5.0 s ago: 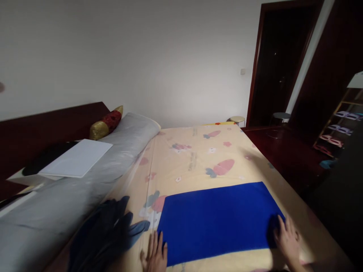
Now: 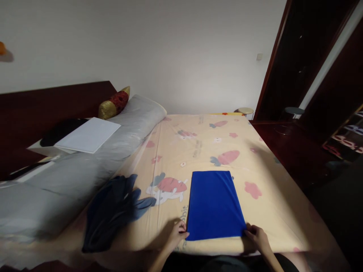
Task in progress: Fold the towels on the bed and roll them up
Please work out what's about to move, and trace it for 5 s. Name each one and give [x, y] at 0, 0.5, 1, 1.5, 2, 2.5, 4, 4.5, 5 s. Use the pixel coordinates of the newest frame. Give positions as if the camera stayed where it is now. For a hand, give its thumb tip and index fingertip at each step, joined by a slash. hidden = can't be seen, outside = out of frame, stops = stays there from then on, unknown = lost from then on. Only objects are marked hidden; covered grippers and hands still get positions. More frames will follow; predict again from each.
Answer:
left hand: [191, 233]/[184, 231] [192, 229]/[194, 222] [203, 224]/[203, 210] [207, 214]/[209, 202] [209, 197]/[212, 187] [197, 184]/[197, 175] [191, 243]/[198, 237] [183, 234]/[186, 232] [190, 236]/[193, 237]
right hand: [247, 230]/[248, 234] [241, 220]/[239, 215] [229, 223]/[230, 209] [222, 212]/[222, 201] [211, 202]/[210, 192] [225, 183]/[225, 175] [245, 238]/[238, 233] [248, 227]/[245, 226] [249, 233]/[243, 224]

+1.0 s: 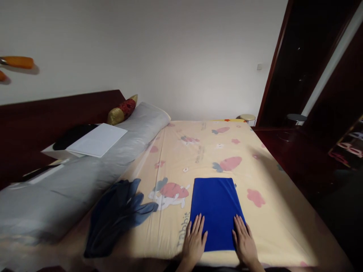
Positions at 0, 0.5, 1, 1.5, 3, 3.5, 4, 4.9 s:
left hand: [205, 232]/[205, 217] [209, 222]/[211, 209] [211, 204]/[214, 193] [199, 190]/[199, 181] [192, 252]/[200, 245] [185, 242]/[188, 240] [192, 245]/[194, 246] [190, 246]/[195, 240]
right hand: [232, 232]/[233, 217] [224, 220]/[224, 208] [214, 210]/[212, 199] [227, 190]/[228, 182] [249, 248]/[241, 243] [251, 237]/[248, 235] [253, 243]/[247, 233] [246, 251]/[238, 235]

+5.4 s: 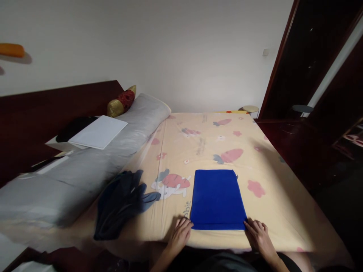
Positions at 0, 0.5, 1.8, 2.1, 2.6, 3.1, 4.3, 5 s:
left hand: [187, 230]/[194, 227] [186, 229]/[193, 226] [192, 222]/[194, 219] [205, 223]/[210, 213] [205, 223]/[207, 219] [213, 220]/[218, 209] [211, 225]/[219, 217] [190, 224]/[198, 217]
right hand: [249, 231]/[243, 222] [247, 226]/[244, 219] [244, 219]/[243, 218] [230, 222]/[224, 214] [233, 220]/[232, 218] [225, 222]/[218, 211] [228, 229]/[220, 218] [245, 221]/[238, 212]

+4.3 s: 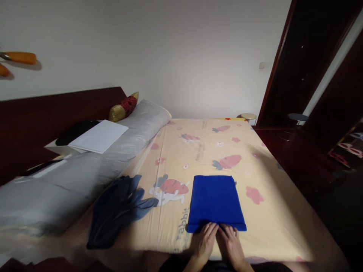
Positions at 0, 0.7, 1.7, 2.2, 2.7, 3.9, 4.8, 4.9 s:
left hand: [209, 233]/[218, 224] [188, 232]/[196, 224] [192, 230]/[198, 227] [202, 233]/[209, 223] [208, 232]/[214, 219] [209, 225]/[214, 215] [192, 227]/[198, 220] [193, 223]/[198, 217]
right hand: [227, 238]/[219, 226] [244, 229]/[237, 219] [238, 231]/[232, 225] [231, 232]/[225, 221] [225, 231]/[223, 219] [220, 230]/[214, 219] [240, 229]/[236, 222] [241, 223]/[238, 219]

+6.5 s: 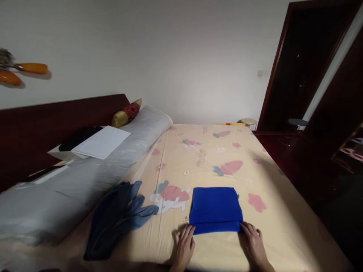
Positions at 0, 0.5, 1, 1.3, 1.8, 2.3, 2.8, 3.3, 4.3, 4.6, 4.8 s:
left hand: [188, 239]/[195, 227] [190, 228]/[195, 221] [193, 232]/[197, 219] [208, 234]/[213, 222] [200, 233]/[204, 221] [200, 231]/[204, 220] [206, 224]/[210, 213] [211, 221]/[215, 211] [191, 224]/[196, 213] [191, 222]/[196, 215] [206, 227]/[210, 216]
right hand: [246, 235]/[239, 224] [242, 226]/[239, 224] [235, 228]/[234, 218] [222, 232]/[219, 221] [235, 230]/[230, 220] [236, 227]/[231, 221] [225, 221]/[221, 212] [219, 221]/[216, 211] [237, 221]/[233, 214] [238, 222]/[234, 217] [225, 226]/[219, 217]

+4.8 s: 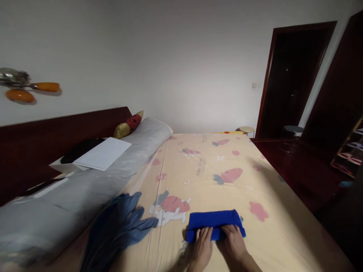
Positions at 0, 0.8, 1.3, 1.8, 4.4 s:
left hand: [207, 239]/[211, 228] [196, 234]/[199, 223] [197, 228]/[198, 217] [203, 225]/[203, 214] [194, 237]/[197, 228]
right hand: [227, 238]/[221, 228] [233, 231]/[230, 224] [230, 225]/[231, 215] [224, 223]/[225, 213] [236, 236]/[231, 231]

